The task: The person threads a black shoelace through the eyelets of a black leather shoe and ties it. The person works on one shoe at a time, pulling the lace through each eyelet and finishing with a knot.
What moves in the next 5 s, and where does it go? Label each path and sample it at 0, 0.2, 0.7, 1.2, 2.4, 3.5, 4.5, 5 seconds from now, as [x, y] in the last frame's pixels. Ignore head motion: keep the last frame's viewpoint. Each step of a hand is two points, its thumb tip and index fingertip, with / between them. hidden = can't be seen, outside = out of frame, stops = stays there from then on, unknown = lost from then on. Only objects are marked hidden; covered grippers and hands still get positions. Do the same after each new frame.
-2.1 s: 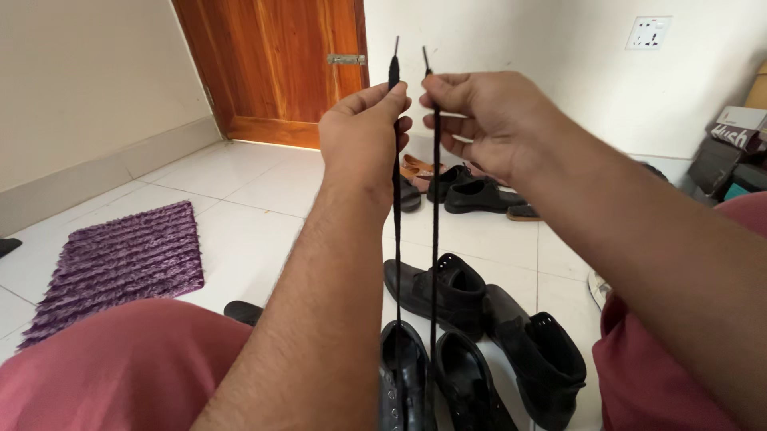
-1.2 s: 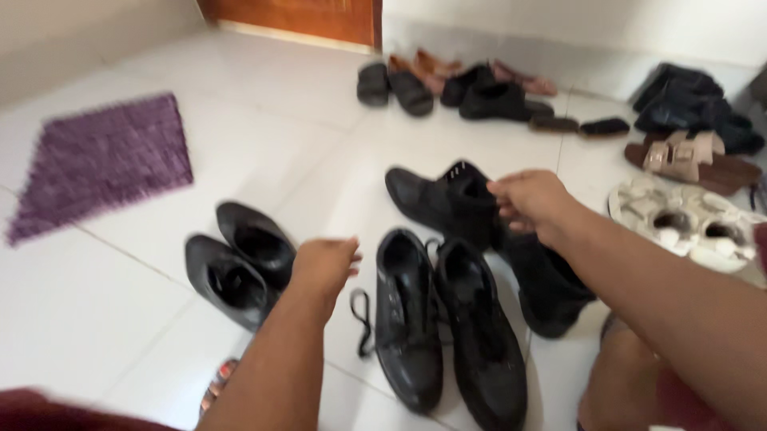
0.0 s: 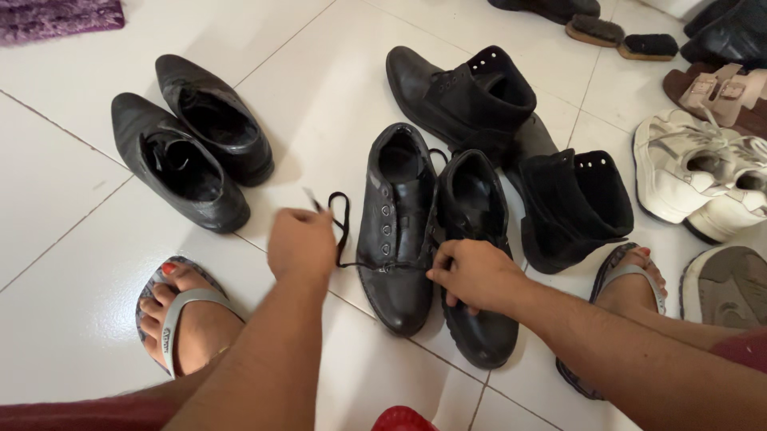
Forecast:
black shoelace: [386, 267] [373, 264] [414, 262] [436, 246] [440, 249] [424, 249] [415, 257] [417, 253]
left hand: [330, 212]/[315, 222] [271, 147]/[255, 164] [401, 229]/[394, 223] [423, 252]/[421, 247] [427, 251]/[422, 245] [369, 247]/[375, 238] [350, 251]/[356, 252] [387, 275]/[375, 258]
right hand: [431, 275]/[441, 280] [435, 273]/[440, 277] [445, 250]/[440, 253] [450, 249]/[439, 251] [446, 247]/[438, 253] [539, 151]/[537, 153] [503, 180]/[507, 174] [456, 213]/[455, 191]

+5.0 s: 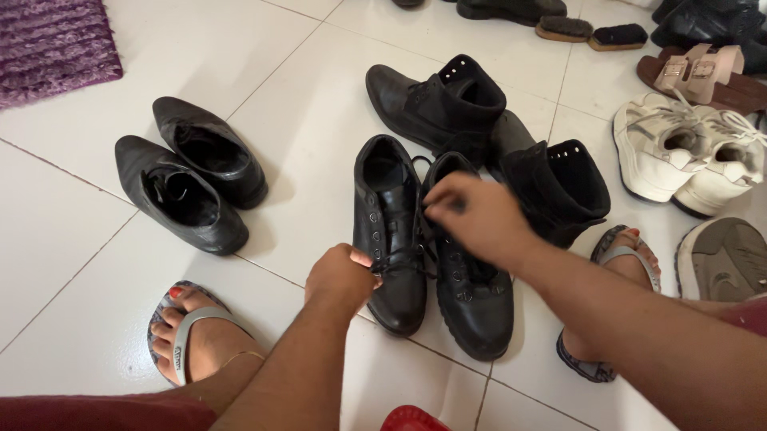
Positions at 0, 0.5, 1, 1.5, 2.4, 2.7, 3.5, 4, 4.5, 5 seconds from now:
black shoelace: [403, 257] [405, 259] [409, 256] [398, 262] [411, 249] [413, 248] [413, 258] [426, 253] [428, 253] [396, 261]
black leather lace-up shoe: [470, 266] [470, 266] [470, 266] [463, 260] [462, 242] stops
left hand: [378, 282]/[366, 267] [378, 281]/[369, 270] [387, 273]/[377, 269] [378, 278]/[367, 269] [356, 238]/[355, 250] [380, 156]/[401, 181] [399, 167]/[387, 157] [426, 247]/[416, 236] [415, 273]/[412, 274] [367, 247]/[361, 248]
right hand: [435, 216]/[432, 195] [450, 219]/[450, 214] [444, 204]/[445, 205] [434, 238]/[430, 247] [428, 188]/[426, 194] [395, 201]/[395, 212] [428, 176]/[414, 199] [433, 171]/[426, 172] [438, 158]/[426, 156] [395, 236]/[398, 237]

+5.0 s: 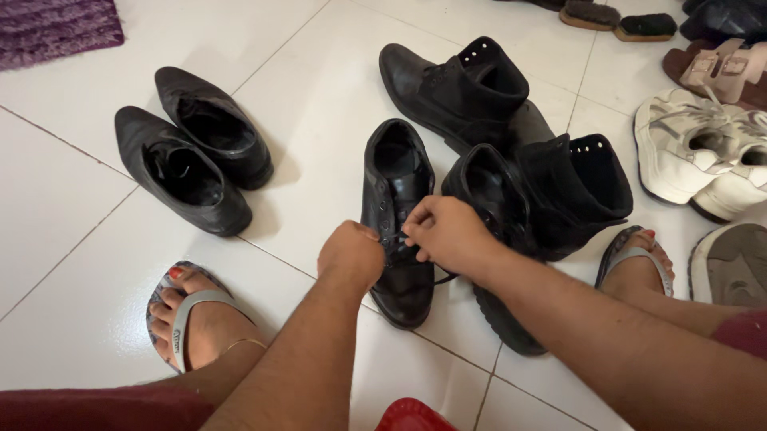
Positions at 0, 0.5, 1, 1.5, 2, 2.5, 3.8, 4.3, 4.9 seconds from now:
left hand: [376, 238]/[369, 238] [376, 246]/[369, 254] [376, 243]/[374, 252] [379, 244]/[380, 241] [387, 256]/[370, 259] [269, 172]/[280, 173] [388, 266]/[371, 267] [360, 256]/[354, 261] [281, 213]/[295, 203]
right hand: [406, 228]/[409, 229] [406, 238]/[407, 234] [409, 250]/[408, 247] [396, 247]/[395, 242] [394, 251]/[387, 239] [441, 191]/[436, 199] [451, 245]/[453, 234] [455, 256]/[450, 250] [464, 265]/[460, 253]

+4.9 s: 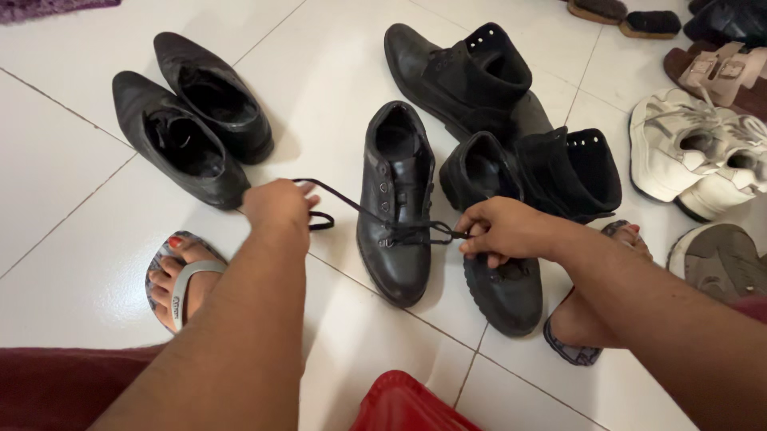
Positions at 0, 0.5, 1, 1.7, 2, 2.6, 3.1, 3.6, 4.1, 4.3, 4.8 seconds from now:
black shoelace: [399, 227] [400, 229] [405, 230] [427, 234] [430, 243] [420, 238] [422, 235] [419, 233] [420, 220] [413, 228] [408, 234]
left hand: [283, 187]/[297, 178] [359, 215]/[359, 199] [385, 233]/[373, 223] [417, 236]/[417, 232] [431, 234]/[420, 242] [417, 248]/[403, 254] [425, 239]/[399, 246] [417, 252]/[392, 249] [411, 250]/[395, 252] [403, 239]/[392, 252] [375, 238]/[360, 215]
right hand: [463, 247]/[459, 235] [450, 240]/[450, 226] [445, 226]/[442, 225] [436, 240]/[441, 231] [445, 239]/[439, 239] [427, 231]/[433, 234] [427, 219]/[434, 225] [459, 150]/[457, 158] [587, 87]/[574, 87] [547, 144]/[547, 141] [483, 149]/[478, 151]

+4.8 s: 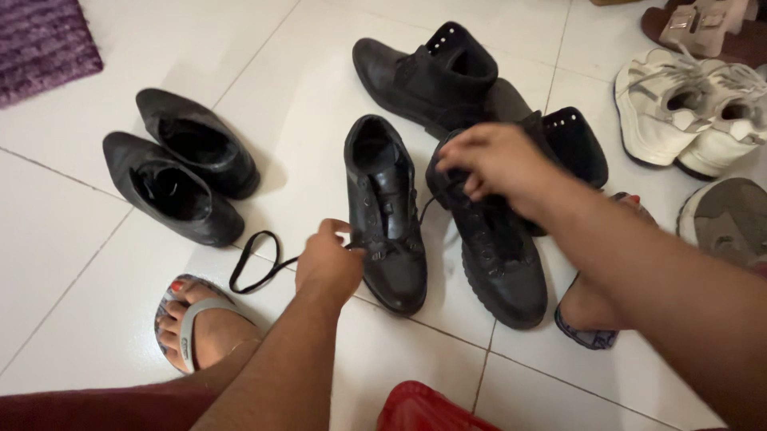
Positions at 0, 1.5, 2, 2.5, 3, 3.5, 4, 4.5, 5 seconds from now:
left hand: [362, 254]/[345, 233] [383, 259]/[371, 252] [372, 256]/[370, 250] [367, 258]/[365, 253] [385, 253]/[363, 234] [380, 251]/[363, 247] [349, 249]/[354, 282] [296, 214]/[313, 227] [266, 186]/[281, 188]
right hand: [451, 152]/[448, 153] [405, 252]/[410, 223] [414, 246]/[414, 227] [424, 247]/[420, 221] [409, 252]/[419, 234] [416, 245]/[422, 231] [434, 201]/[433, 197] [426, 221]/[424, 221] [435, 211]/[432, 211]

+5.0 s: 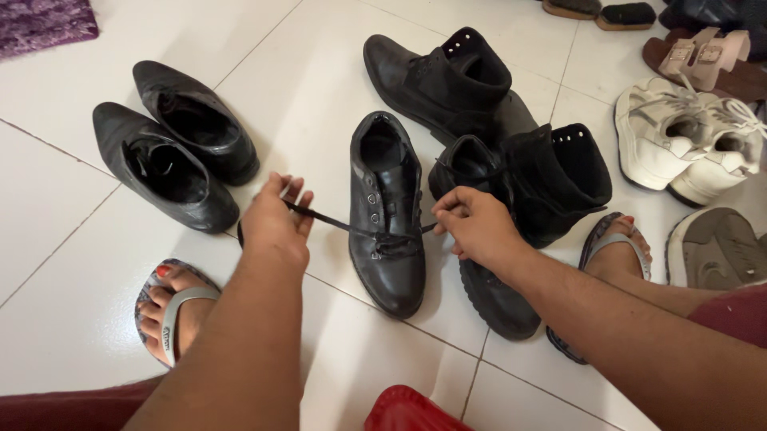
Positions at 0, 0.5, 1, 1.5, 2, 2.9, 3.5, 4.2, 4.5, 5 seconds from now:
black shoelace: [383, 239] [384, 241] [389, 240] [389, 197] [381, 193] [403, 205] [388, 240] [397, 234] [374, 236] [401, 229]
left hand: [271, 175]/[285, 178] [277, 158]/[305, 164] [423, 179]/[431, 208] [356, 221]/[364, 249] [296, 224]/[302, 234] [372, 239]/[391, 221] [317, 217]/[311, 209] [392, 221]/[385, 223] [354, 171]/[358, 182] [400, 193]/[403, 226]
right hand: [441, 213]/[437, 213] [438, 216]/[433, 216] [426, 162]/[431, 200] [449, 151]/[433, 153] [493, 149]/[481, 148] [438, 189]/[425, 192] [481, 115]/[462, 137] [390, 302]/[409, 318] [405, 311]/[412, 334] [413, 176]/[414, 197]

